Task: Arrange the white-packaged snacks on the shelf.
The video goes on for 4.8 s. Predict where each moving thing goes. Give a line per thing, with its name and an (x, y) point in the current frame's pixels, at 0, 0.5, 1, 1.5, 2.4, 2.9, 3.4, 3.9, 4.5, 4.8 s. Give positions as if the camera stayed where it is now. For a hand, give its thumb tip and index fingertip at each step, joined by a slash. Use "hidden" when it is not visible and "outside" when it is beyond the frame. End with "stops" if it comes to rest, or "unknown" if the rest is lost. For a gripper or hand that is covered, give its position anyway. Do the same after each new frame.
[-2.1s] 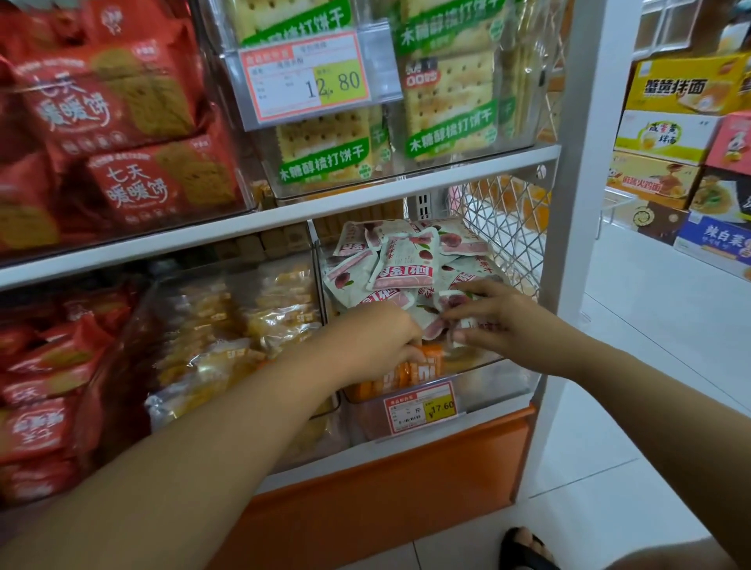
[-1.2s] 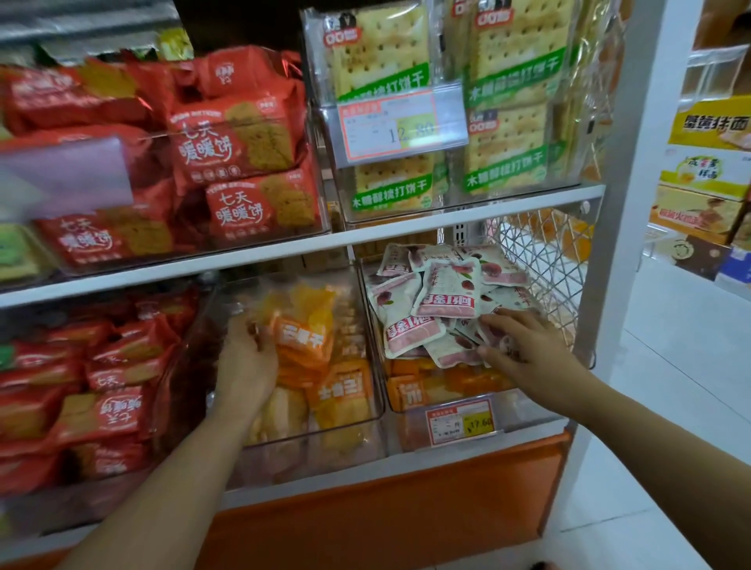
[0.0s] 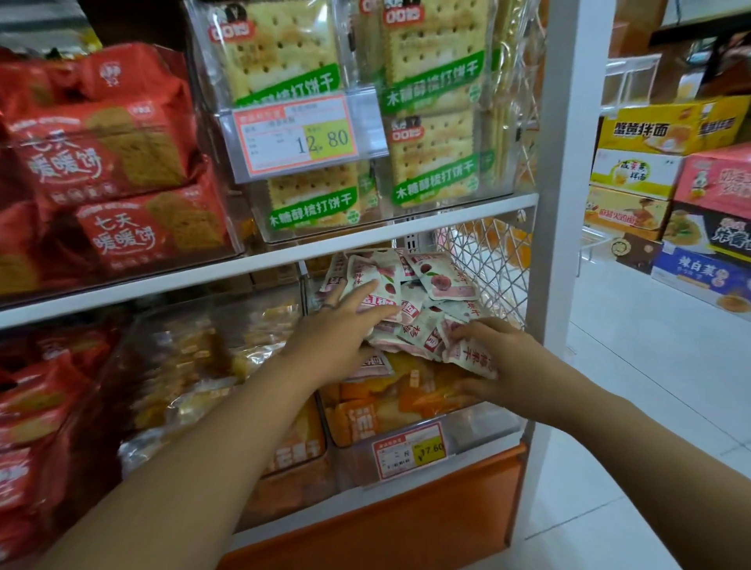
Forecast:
bunch of orange dried mango packets: (393, 397) (393, 397) (393, 397) (393, 397) (399, 394) (384, 393) (391, 380) (328, 361) (235, 432) (161, 436)
pile of white and pink snack packets: (405, 306) (400, 304) (395, 304) (399, 306) (394, 304) (400, 304) (399, 303) (360, 306) stops
left hand: (376, 349)/(402, 300) (405, 342)/(405, 301) (390, 330)/(404, 304) (390, 333)/(402, 303) (391, 333)/(401, 302) (392, 337)/(403, 305) (392, 350)/(403, 308) (271, 351)/(313, 325) (203, 441)/(215, 393) (299, 399)/(316, 363)
right hand: (449, 374)/(441, 329) (447, 341)/(445, 304) (472, 333)/(456, 316) (442, 391)/(444, 339) (425, 405)/(407, 364) (404, 395)/(389, 362) (415, 382)/(399, 363) (358, 357)/(329, 335) (263, 398)/(237, 362) (418, 342)/(402, 328)

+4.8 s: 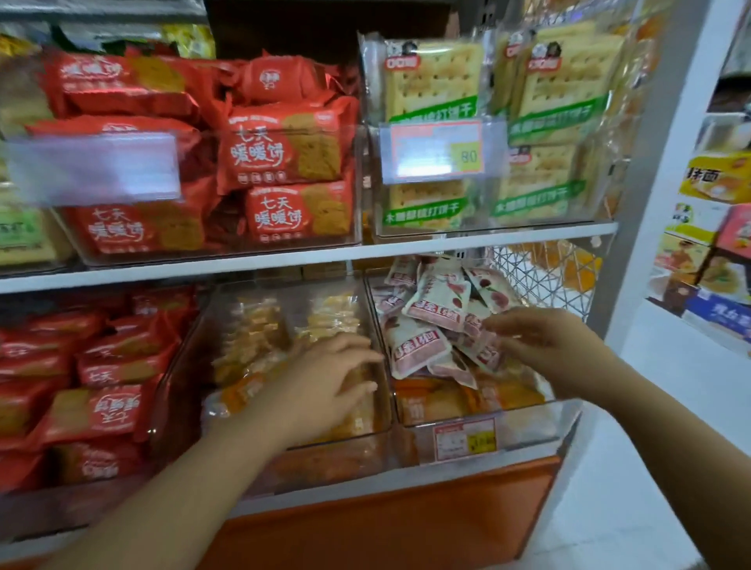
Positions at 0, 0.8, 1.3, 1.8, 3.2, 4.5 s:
bunch of orange dried mango packets: (444, 400) (444, 400) (443, 397) (446, 396) (446, 396) (467, 391)
pile of white and pink snack packets: (446, 313) (467, 311) (463, 306) (465, 306) (461, 309) (461, 313)
left hand: (380, 377)/(393, 347) (448, 359)/(475, 322) (449, 339)/(468, 318) (451, 338)/(470, 318) (444, 333)/(461, 318) (444, 336)/(456, 314)
right hand: (489, 342)/(474, 328) (474, 398)/(466, 388) (469, 399)/(460, 365) (471, 402)/(458, 361) (471, 409)/(451, 379) (491, 396)/(468, 374)

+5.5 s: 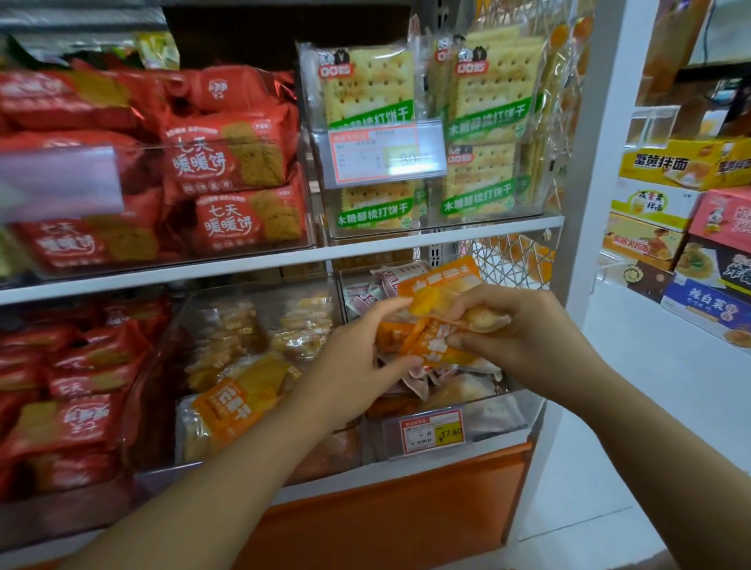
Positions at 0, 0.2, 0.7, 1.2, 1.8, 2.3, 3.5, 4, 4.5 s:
bunch of orange dried mango packets: (432, 315) (325, 321) (215, 389) (229, 378) (247, 376) (247, 376) hidden hidden hidden
orange dried mango packet: hidden hidden hidden (455, 388) (435, 379) (428, 340) (264, 322) stops
pile of white and pink snack packets: (387, 291) (387, 291) (387, 291) (387, 291) (387, 291) (387, 291) (387, 291) (439, 331) (446, 325)
left hand: (425, 357)/(419, 294) (333, 365)/(322, 310) (209, 384)/(207, 330) (305, 380)/(311, 328) (385, 361)/(401, 330) (422, 353)/(411, 310) (226, 407)/(246, 360) (434, 355)/(446, 330) (524, 367)/(520, 370)
right hand: (444, 341)/(446, 323) (349, 347)/(344, 326) (259, 358)/(252, 301) (438, 381)/(429, 370) (452, 346)/(448, 346) (443, 307)/(440, 310) (328, 370)/(327, 340) (528, 328)/(517, 319) (565, 347)/(556, 346)

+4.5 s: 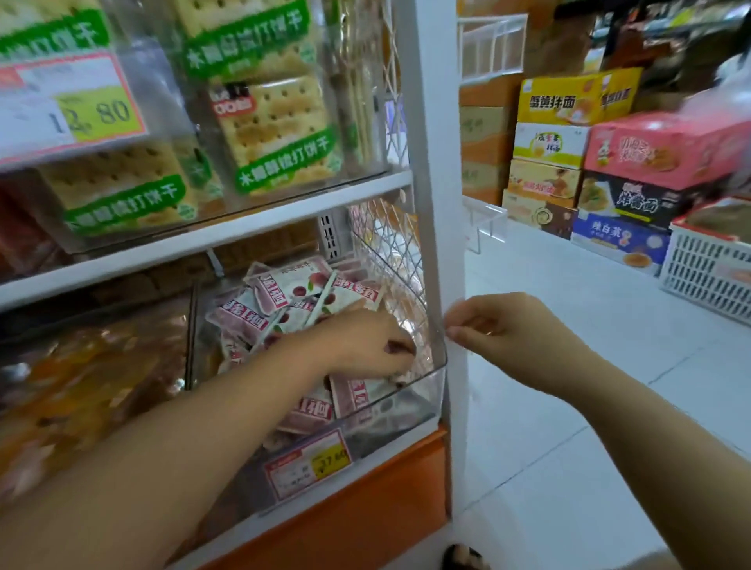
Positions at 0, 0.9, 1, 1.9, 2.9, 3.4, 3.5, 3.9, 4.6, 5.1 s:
pile of white and pink snack packets: (311, 329) (278, 350) (273, 354) (292, 348) (262, 371) (284, 358) (277, 358) (290, 348) (300, 348) (307, 338)
white and pink snack packet: hidden (249, 416) (249, 416) (249, 416) (249, 416) (269, 427) (276, 395) (324, 362) (330, 340) (356, 312)
left hand: (416, 355)/(416, 356) (232, 380)/(254, 371) (196, 403)/(231, 385) (161, 405)/(199, 365) (94, 388)/(141, 337) (151, 368)/(181, 344) (186, 360)/(214, 338) (309, 379)/(314, 340) (307, 373)/(305, 320) (349, 376)/(370, 342)
right hand: (448, 327)/(440, 328) (295, 363)/(280, 341) (244, 384)/(227, 351) (203, 415)/(210, 348) (236, 343)/(233, 317) (300, 409)/(296, 395) (299, 373)/(299, 364) (361, 309)/(361, 309) (349, 332)/(336, 283) (370, 298)/(359, 275)

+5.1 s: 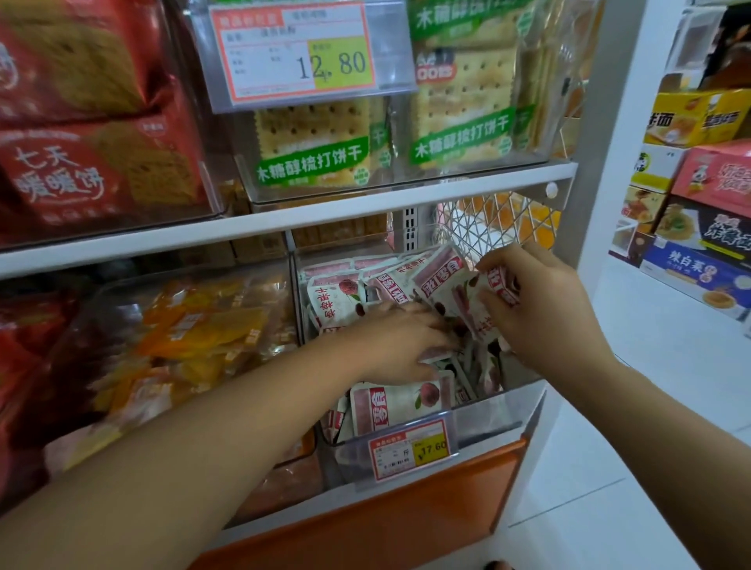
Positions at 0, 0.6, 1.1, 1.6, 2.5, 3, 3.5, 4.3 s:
orange dried mango packet: hidden hidden hidden hidden hidden (443, 308) (440, 309) (359, 283)
pile of white and pink snack packets: (405, 323) (400, 328) (397, 332) (396, 332) (398, 342) (400, 349) (404, 348) (397, 357)
white and pink snack packet: (487, 303) (484, 324) (468, 333) (439, 336) hidden hidden hidden hidden
left hand: (445, 369)/(466, 338) (416, 400)/(426, 360) (405, 367)/(404, 345) (372, 305)/(382, 295) (385, 316)/(396, 316) (433, 304)/(429, 299) (438, 301)/(418, 303) (319, 252)/(331, 263)
right hand: (487, 292)/(480, 267) (482, 311)/(467, 287) (460, 325)/(452, 287) (421, 343)/(429, 295) (422, 334)/(418, 324) (420, 343)/(418, 352) (428, 350)/(413, 351) (418, 361)/(418, 332)

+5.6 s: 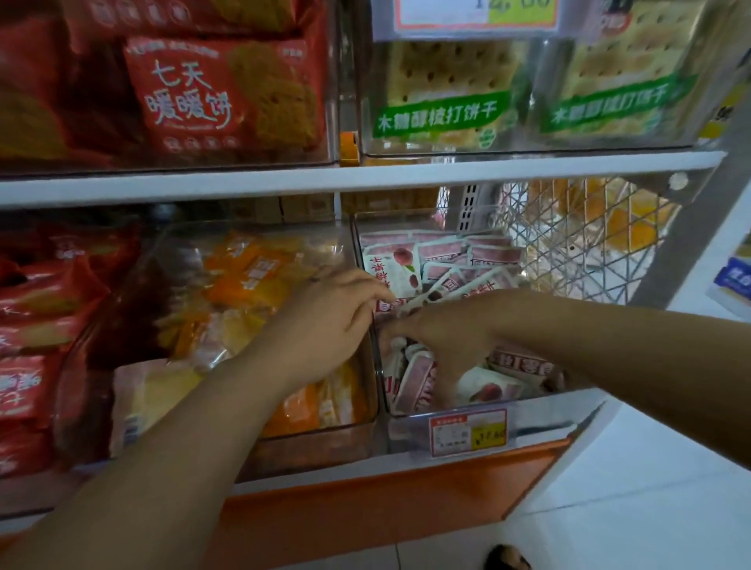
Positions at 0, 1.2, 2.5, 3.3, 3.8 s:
pile of white and pink snack packets: (452, 311) (487, 328) (461, 312) stops
left hand: (370, 296)/(396, 295) (460, 293)/(485, 285) (469, 352)/(463, 362) (475, 368)/(485, 360) (456, 351)/(433, 350)
right hand: (437, 402)/(382, 354) (567, 320)/(548, 296) (483, 353)/(492, 348) (544, 380)/(554, 377) (548, 375)/(548, 372)

